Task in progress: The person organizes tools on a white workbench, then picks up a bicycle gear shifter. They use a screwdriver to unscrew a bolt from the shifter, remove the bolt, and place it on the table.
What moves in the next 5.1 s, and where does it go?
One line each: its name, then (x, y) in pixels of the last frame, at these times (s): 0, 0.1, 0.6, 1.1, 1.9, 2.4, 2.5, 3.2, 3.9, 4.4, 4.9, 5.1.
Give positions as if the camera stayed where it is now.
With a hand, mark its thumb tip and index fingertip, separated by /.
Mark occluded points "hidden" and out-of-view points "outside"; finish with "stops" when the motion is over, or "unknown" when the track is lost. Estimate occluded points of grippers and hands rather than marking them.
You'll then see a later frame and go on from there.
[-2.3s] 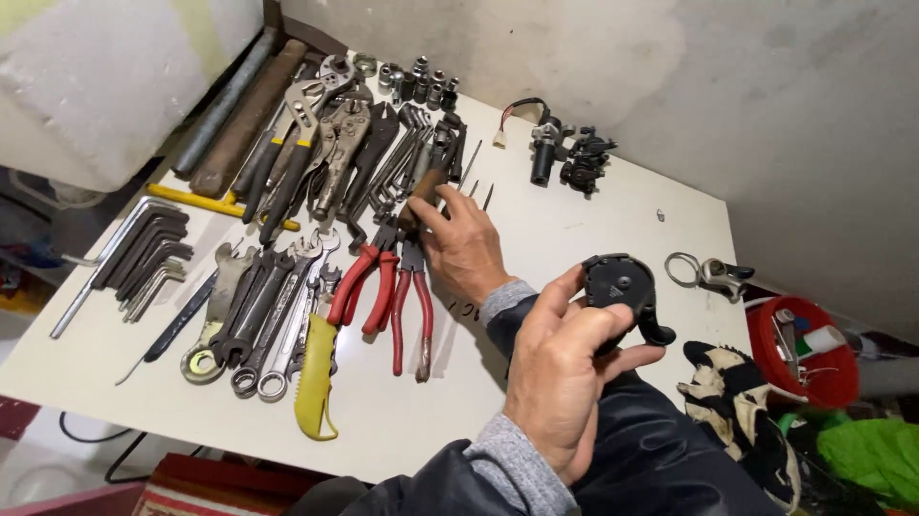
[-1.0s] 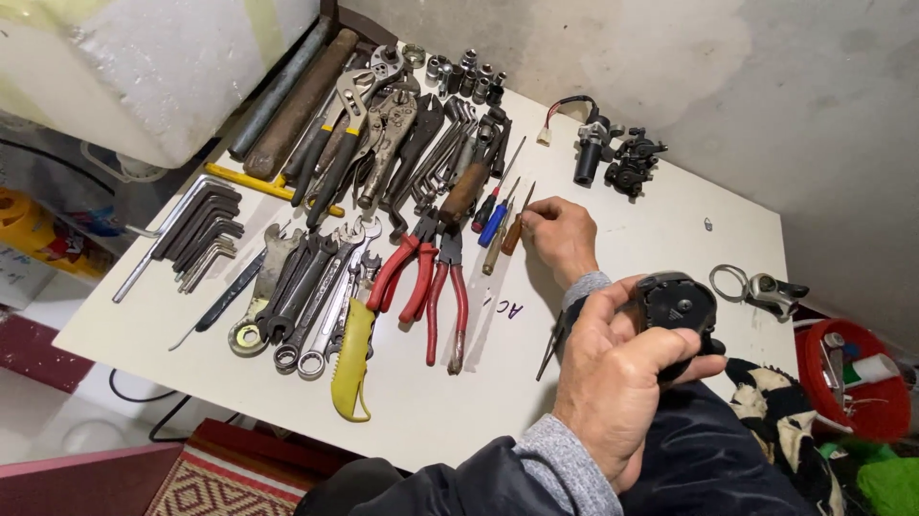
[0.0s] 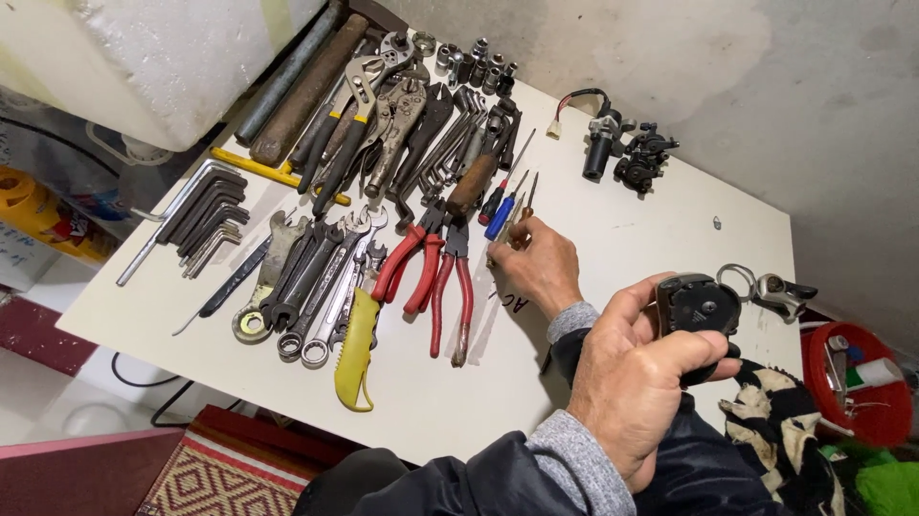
black bicycle gear shifter: (699, 315) (697, 314) (662, 305) (685, 338) (691, 343) (693, 345) (687, 344) (694, 342) (722, 341) (710, 341) (695, 345) (696, 345)
clear-handled tester screwdriver: (507, 229) (505, 233) (527, 279) (789, 338) (727, 416) (747, 420) (745, 421) (752, 424) (764, 436) (780, 441) (775, 426) (766, 424)
left hand: (719, 340)/(682, 280) (716, 337)/(680, 278) (688, 340)/(649, 273) (696, 347)/(676, 291) (731, 366)/(686, 292) (724, 358)/(687, 291) (716, 359)/(680, 296) (720, 364)/(695, 302) (733, 365)/(727, 303) (717, 368)/(715, 307) (712, 366)/(690, 304) (712, 366)/(693, 302)
right hand: (492, 246)/(510, 242) (486, 246)/(510, 244) (554, 300)/(561, 281) (824, 379)/(806, 356) (753, 459)/(736, 413) (781, 457)/(755, 427) (782, 458)/(755, 426) (794, 451)/(738, 426) (805, 457)/(734, 429) (800, 465)/(802, 428) (785, 438)/(803, 418) (782, 446)/(772, 415)

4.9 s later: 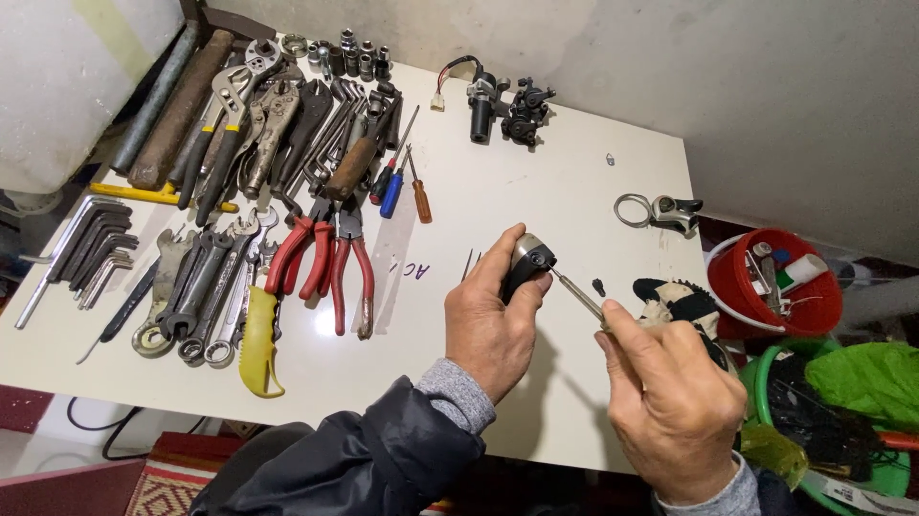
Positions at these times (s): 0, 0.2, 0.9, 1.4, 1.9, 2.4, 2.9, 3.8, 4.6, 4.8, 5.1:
black bicycle gear shifter: (528, 264) (530, 264) (528, 274) (525, 275) (522, 278) (529, 279) stops
clear-handled tester screwdriver: (606, 320) (606, 320) (607, 324) (609, 323) (605, 329) (601, 333) (606, 336) (618, 334) stops
left hand: (541, 278)/(522, 228) (541, 278)/(524, 226) (542, 288)/(520, 240) (538, 286)/(515, 241) (570, 289)/(529, 231) (570, 293)/(543, 235) stops
right hand: (607, 326)/(610, 304) (601, 333)/(605, 311) (609, 326)/(608, 322) (599, 332)/(607, 315) (597, 342)/(603, 321) (607, 346)/(595, 332) (618, 336)/(597, 341) (607, 343)/(609, 324) (603, 331)/(613, 319) stops

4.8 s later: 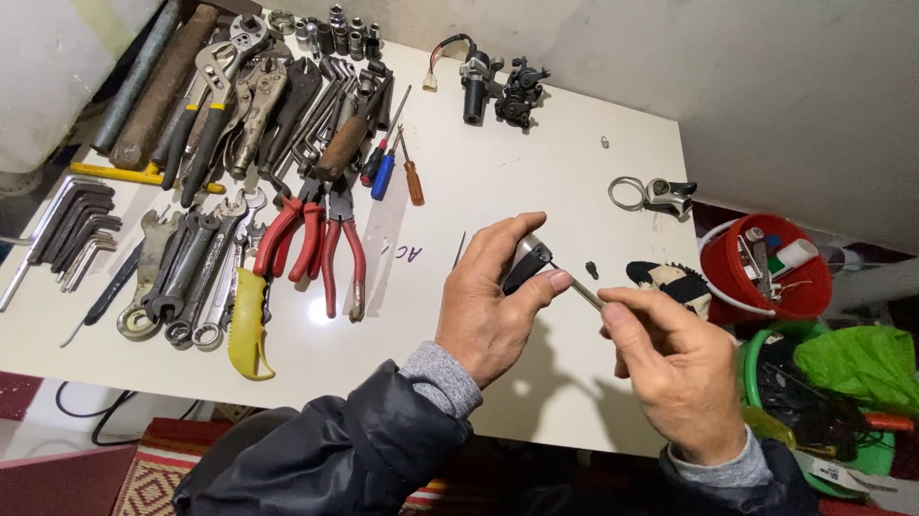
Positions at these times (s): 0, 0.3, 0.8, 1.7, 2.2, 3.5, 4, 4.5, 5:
left hand: (560, 276)/(541, 217) (561, 277)/(540, 220) (556, 271)/(538, 224) (548, 269)/(538, 209) (541, 272)/(536, 218) (538, 272)/(532, 221) (537, 274)/(526, 228) (556, 271)/(536, 218) (547, 270)/(534, 222)
right hand: (607, 313)/(601, 308) (602, 314)/(605, 304) (615, 320)/(604, 301) (604, 320)/(597, 298) (601, 327)/(596, 309) (600, 312)/(581, 317) (589, 315)/(597, 307) stops

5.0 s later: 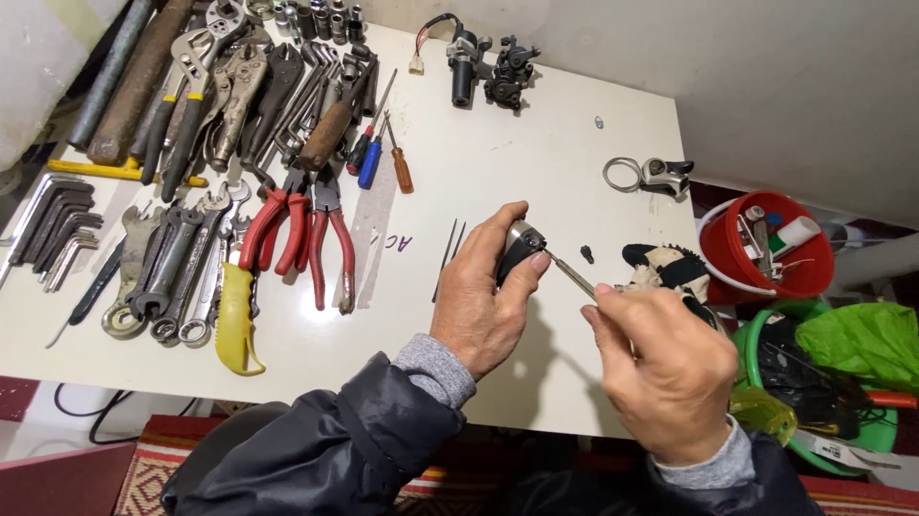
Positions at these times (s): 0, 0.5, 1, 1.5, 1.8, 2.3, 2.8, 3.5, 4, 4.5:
black bicycle gear shifter: (521, 249) (525, 252) (520, 255) (517, 304) (508, 328) (515, 337) (507, 333) (513, 334) stops
clear-handled tester screwdriver: (600, 298) (605, 301) (604, 304) (596, 289) (571, 315) (562, 323) (582, 328) (570, 343) stops
left hand: (540, 257)/(526, 207) (540, 263)/(528, 213) (547, 261)/(540, 219) (538, 295)/(538, 271) (524, 323)/(517, 307) (524, 330)/(522, 320) (489, 316)/(503, 286) (497, 320)/(508, 298) stops
right hand: (588, 303)/(597, 294) (594, 304)/(603, 300) (612, 314)/(597, 290) (611, 278)/(632, 267) (575, 302)/(598, 314) (566, 316)/(584, 330) (595, 325)/(601, 312) (583, 340)/(594, 335) stops

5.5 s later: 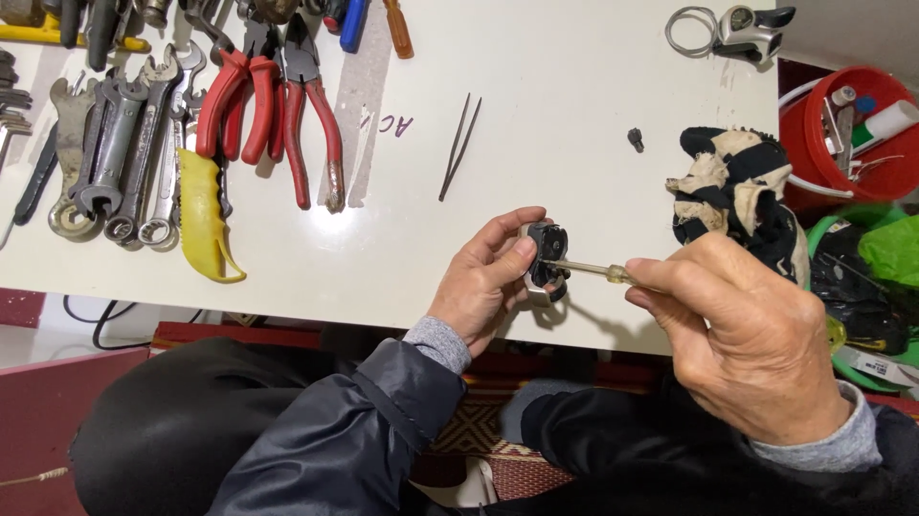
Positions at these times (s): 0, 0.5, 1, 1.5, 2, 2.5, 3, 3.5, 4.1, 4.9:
black bicycle gear shifter: (544, 258) (544, 257) (541, 256) (544, 257) (541, 256) (542, 259) (543, 255) (512, 250) (499, 242) (502, 237)
clear-handled tester screwdriver: (617, 274) (621, 273) (621, 275) (622, 276) (617, 269) (615, 277) (618, 275) (585, 210) (573, 204) (581, 261)
left hand: (534, 246)/(544, 215) (533, 244)/(542, 214) (529, 242)/(537, 210) (532, 242)/(541, 212) (528, 239)/(538, 210) (533, 241)/(543, 213) (532, 243)/(541, 214) (488, 227)/(500, 206) (479, 219)/(491, 199) (485, 227)/(493, 193)
right hand: (635, 290)/(631, 264) (642, 289)/(661, 282) (639, 288)/(659, 290) (637, 282)/(651, 283) (629, 281)/(649, 257) (625, 287)/(646, 292) (629, 287)/(641, 288) (602, 230)/(604, 201) (576, 217)/(577, 226) (595, 268)/(595, 261)

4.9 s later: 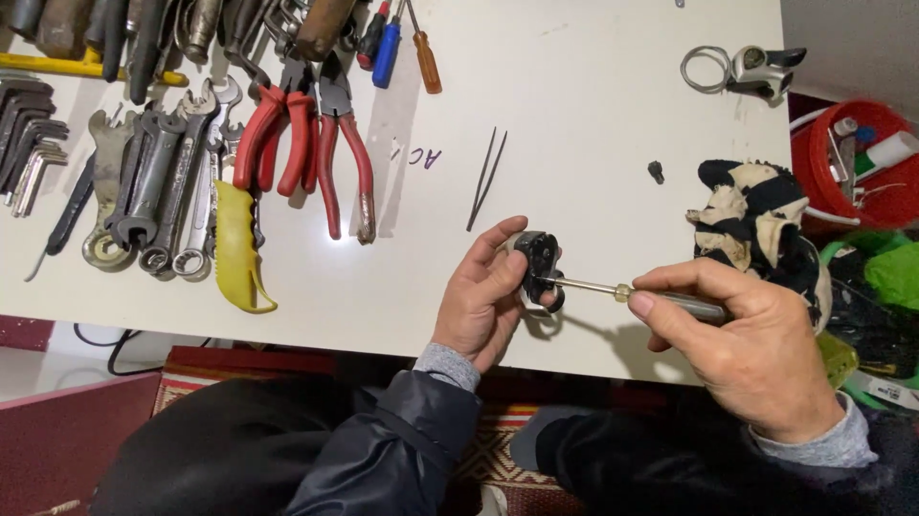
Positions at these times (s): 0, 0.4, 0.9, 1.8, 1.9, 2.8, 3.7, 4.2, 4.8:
clear-handled tester screwdriver: (623, 292) (629, 291) (626, 293) (634, 321) (628, 319) (605, 299) (615, 299) (609, 291) (615, 298)
left hand: (524, 257)/(527, 223) (528, 259)/(527, 223) (529, 260)/(529, 224) (545, 270)/(543, 231) (542, 270)/(540, 230) stops
right hand: (638, 300)/(637, 292) (642, 295)/(640, 291) (642, 298)/(641, 293) (655, 347)/(631, 328) (651, 339)/(627, 328) (635, 315)/(596, 295) (609, 305)/(618, 314) (635, 290)/(633, 302) (609, 304)/(613, 317)

